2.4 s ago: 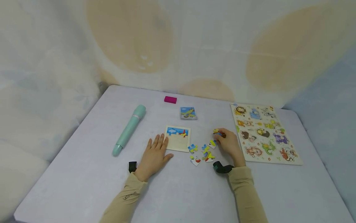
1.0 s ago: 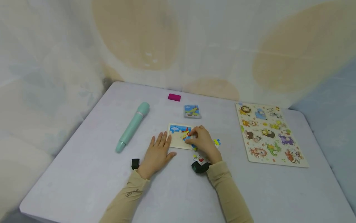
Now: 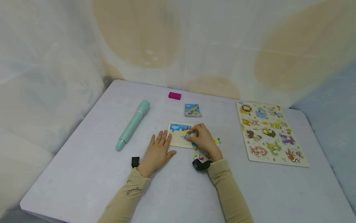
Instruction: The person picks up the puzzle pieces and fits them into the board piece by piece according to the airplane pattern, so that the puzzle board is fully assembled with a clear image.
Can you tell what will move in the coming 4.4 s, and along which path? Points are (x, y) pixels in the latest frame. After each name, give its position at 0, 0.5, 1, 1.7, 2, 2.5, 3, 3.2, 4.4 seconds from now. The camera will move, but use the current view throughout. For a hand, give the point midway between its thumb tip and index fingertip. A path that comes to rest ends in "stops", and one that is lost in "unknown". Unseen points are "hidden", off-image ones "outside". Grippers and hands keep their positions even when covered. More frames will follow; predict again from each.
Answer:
yellow wingtip corner puzzle piece: (217, 141) (217, 141) (217, 141) (219, 143) (215, 140) (186, 141) stops
right hand: (189, 136) (189, 131) (192, 136) (222, 142) (216, 137) (187, 140) (188, 138) (188, 140) (201, 149)

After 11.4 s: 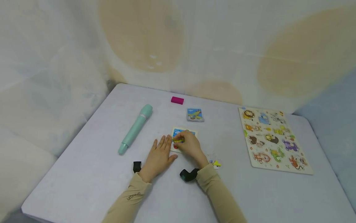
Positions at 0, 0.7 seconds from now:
right hand: (175, 141) (192, 139)

